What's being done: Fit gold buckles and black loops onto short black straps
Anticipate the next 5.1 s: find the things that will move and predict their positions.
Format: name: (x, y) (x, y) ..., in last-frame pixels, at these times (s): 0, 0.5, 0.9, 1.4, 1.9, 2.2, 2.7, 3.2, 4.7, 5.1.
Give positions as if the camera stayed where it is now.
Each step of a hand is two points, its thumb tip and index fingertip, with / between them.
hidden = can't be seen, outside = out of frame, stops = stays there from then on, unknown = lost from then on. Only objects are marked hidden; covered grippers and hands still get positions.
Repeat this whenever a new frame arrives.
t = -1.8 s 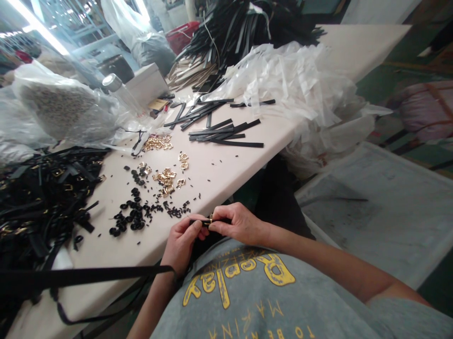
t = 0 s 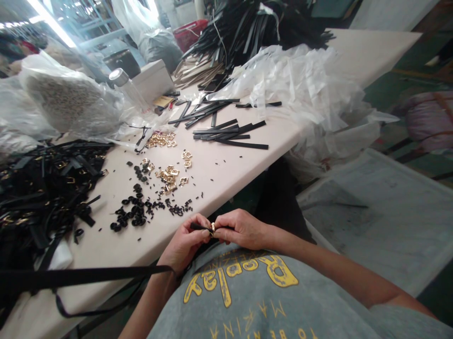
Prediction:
short black strap with gold buckle: (211, 230) (211, 227) (213, 221) (215, 229) (208, 220) (197, 200) (192, 193) (188, 181) (188, 196) (189, 192)
small black loop: hidden hidden hidden hidden hidden hidden hidden hidden (137, 186) (166, 195)
left hand: (211, 233)/(205, 230) (214, 230)/(206, 228) (206, 221)/(207, 223) (214, 230)/(214, 220) (206, 226)/(207, 221) (195, 214)/(195, 215) (194, 207)/(195, 207) (198, 210)/(202, 209) (138, 191)/(141, 191) (163, 195)/(164, 191)
right hand: (214, 235)/(218, 242) (215, 235)/(221, 243) (216, 225)/(221, 233) (216, 229)/(224, 238) (210, 221)/(219, 219) (191, 200)/(197, 201) (188, 210)/(188, 207) (196, 198)/(195, 204) (198, 215)/(204, 222) (197, 209)/(202, 217)

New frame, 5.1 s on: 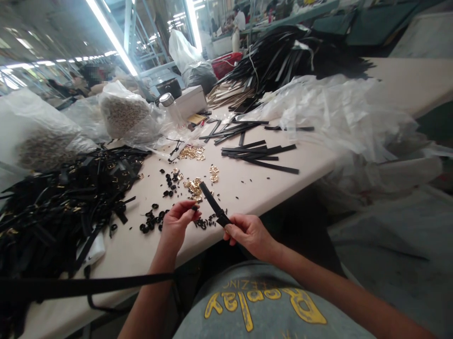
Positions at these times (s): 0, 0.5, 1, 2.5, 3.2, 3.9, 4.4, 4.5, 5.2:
short black strap with gold buckle: (217, 208) (215, 202) (214, 208) (216, 213) (223, 227) (225, 225) (215, 214) (213, 213) (217, 207)
small black loop: (195, 207) (203, 219) (215, 224) (217, 230) (222, 245) (226, 242) (219, 226) (216, 224) (213, 224)
left hand: (193, 207)/(192, 203) (204, 218)/(203, 214) (215, 221)/(216, 218) (213, 231)/(215, 227) (220, 241)/(222, 240) (227, 242)/(225, 238) (219, 228)/(212, 220) (217, 226)/(210, 218) (214, 224)/(208, 215)
right hand: (224, 227)/(227, 236) (223, 224)/(228, 233) (224, 231)/(228, 238) (231, 231)/(236, 238) (228, 246)/(246, 254) (231, 243)/(243, 248) (223, 227)/(224, 219) (220, 225)/(224, 219) (218, 229)/(217, 221)

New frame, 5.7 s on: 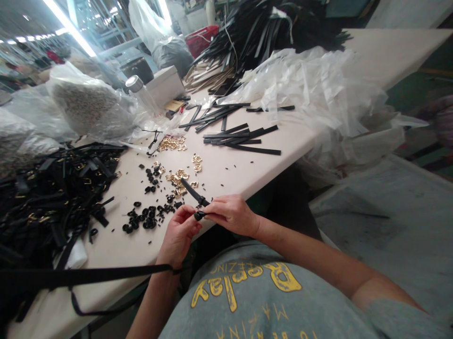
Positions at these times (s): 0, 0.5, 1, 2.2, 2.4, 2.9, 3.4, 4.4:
short black strap with gold buckle: (198, 198) (198, 197) (200, 198) (192, 196) (194, 196) (193, 199) (195, 196) (192, 216)
small black loop: (198, 216) (201, 214) (206, 212) (204, 212) (203, 212) (208, 213) (209, 208) (204, 218)
left hand: (199, 215)/(193, 214) (201, 216)/(196, 214) (205, 214)/(202, 210) (196, 212)/(199, 209) (196, 212)/(199, 209) (204, 216)/(204, 210) (203, 218)/(205, 210) (203, 216)/(201, 215)
right hand: (205, 216)/(205, 215) (205, 217)/(206, 216) (207, 214)/(201, 199) (208, 217)/(202, 221) (208, 217)/(204, 224) (211, 214)/(209, 225) (212, 213)/(211, 221) (215, 217)/(222, 226)

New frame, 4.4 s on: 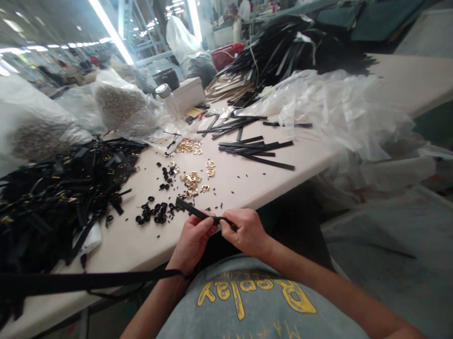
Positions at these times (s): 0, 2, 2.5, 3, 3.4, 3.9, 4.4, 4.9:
short black strap with gold buckle: (205, 217) (194, 229) (188, 227) (93, 203) hidden hidden hidden hidden
plain short black strap: (271, 163) (271, 163) (271, 163) (271, 163) (271, 163) (250, 167) (212, 219) (216, 225)
left hand: (216, 219)/(213, 218) (205, 236)/(213, 224) (202, 235)/(211, 225) (74, 207)/(79, 200) (71, 215)/(73, 206) (184, 210)/(187, 202) (193, 216)/(195, 213) (199, 221)/(197, 219)

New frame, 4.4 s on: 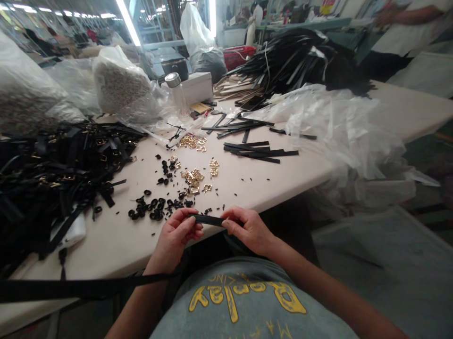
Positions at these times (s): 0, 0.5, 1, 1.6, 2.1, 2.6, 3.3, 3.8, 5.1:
plain short black strap: (210, 220) (218, 226) (232, 209) (233, 224) (227, 232) (228, 232) (231, 220) (217, 227) (229, 226)
left hand: (196, 217)/(196, 213) (202, 223)/(198, 220) (231, 245)/(232, 237) (212, 229)/(212, 233) (214, 233)/(217, 235) (219, 236)/(218, 228) (198, 226)/(198, 238) (210, 226)/(210, 237) (169, 200)/(170, 200)
right hand: (223, 222)/(222, 224) (214, 234)/(211, 225) (232, 203)/(226, 203) (237, 224)/(235, 206) (223, 235)/(223, 234) (225, 235)/(225, 237) (232, 224)/(234, 228) (216, 234)/(216, 226) (225, 228)/(227, 231)

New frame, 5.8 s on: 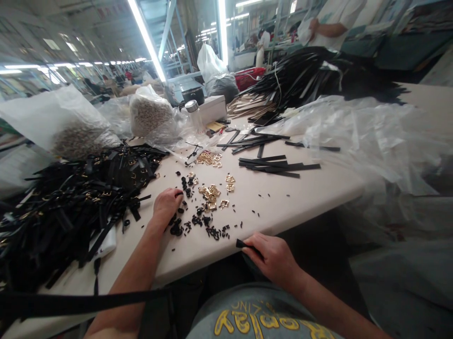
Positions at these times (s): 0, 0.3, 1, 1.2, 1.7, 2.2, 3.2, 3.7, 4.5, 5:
plain short black strap: (248, 247) (246, 237) (238, 235) (239, 249) (240, 248) (235, 252) hidden hidden (249, 208) (251, 209)
small black loop: (181, 192) (194, 205) (230, 231) (236, 248) (239, 248) hidden hidden hidden hidden hidden
left hand: (182, 196)/(183, 195) (199, 210)/(190, 210) (228, 232)/(225, 224) (237, 251)/(234, 245) (237, 249)/(232, 245) (233, 250)/(228, 251) (146, 246)/(146, 240) (151, 242)/(151, 245) (142, 249)/(146, 246) (144, 248)/(146, 246)
right hand: (246, 248)/(247, 251) (242, 237)/(245, 240) (237, 238)/(240, 241) (239, 253)/(244, 254) (246, 241)/(236, 227) (238, 243)/(231, 234) unknown

